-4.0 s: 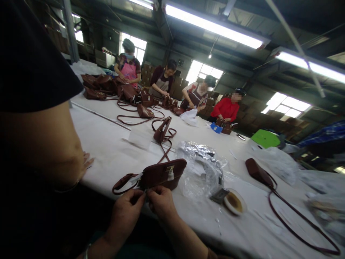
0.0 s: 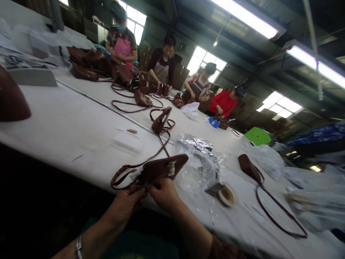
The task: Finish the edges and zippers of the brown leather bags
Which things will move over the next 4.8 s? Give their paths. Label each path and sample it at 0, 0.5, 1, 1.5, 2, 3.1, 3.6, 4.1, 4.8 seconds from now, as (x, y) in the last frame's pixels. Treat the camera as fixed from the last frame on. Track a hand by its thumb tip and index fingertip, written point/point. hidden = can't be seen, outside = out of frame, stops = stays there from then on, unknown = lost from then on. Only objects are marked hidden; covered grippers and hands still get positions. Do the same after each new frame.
left hand: (147, 189)/(145, 190) (147, 188)/(146, 189) (148, 189)/(146, 190) (146, 194)/(144, 192) (147, 193)/(143, 194) (148, 191)/(145, 193) (139, 190)/(142, 190) stops
right hand: (149, 187)/(147, 192) (147, 186)/(150, 191) (150, 188)/(147, 191) (150, 191)/(147, 193) (146, 189)/(146, 194) (146, 189)/(143, 194) (145, 188)/(145, 193) (143, 193)/(142, 195) (146, 196)/(145, 198)

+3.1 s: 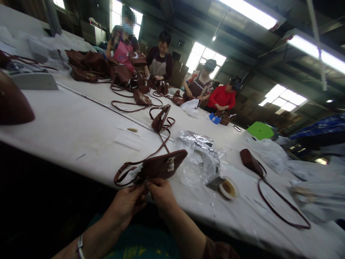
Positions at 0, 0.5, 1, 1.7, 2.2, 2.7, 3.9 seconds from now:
left hand: (149, 185)/(146, 187) (140, 185)/(143, 184) (141, 184)/(141, 184) (142, 184)/(140, 184) (147, 184)/(146, 183) (145, 185)/(145, 183) (147, 189)/(147, 187)

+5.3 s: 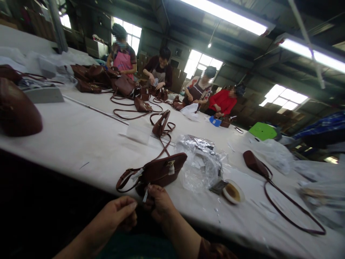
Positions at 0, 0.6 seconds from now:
left hand: (138, 201)/(136, 205) (138, 184)/(138, 178)
right hand: (149, 186)/(149, 193) (157, 203)/(155, 205)

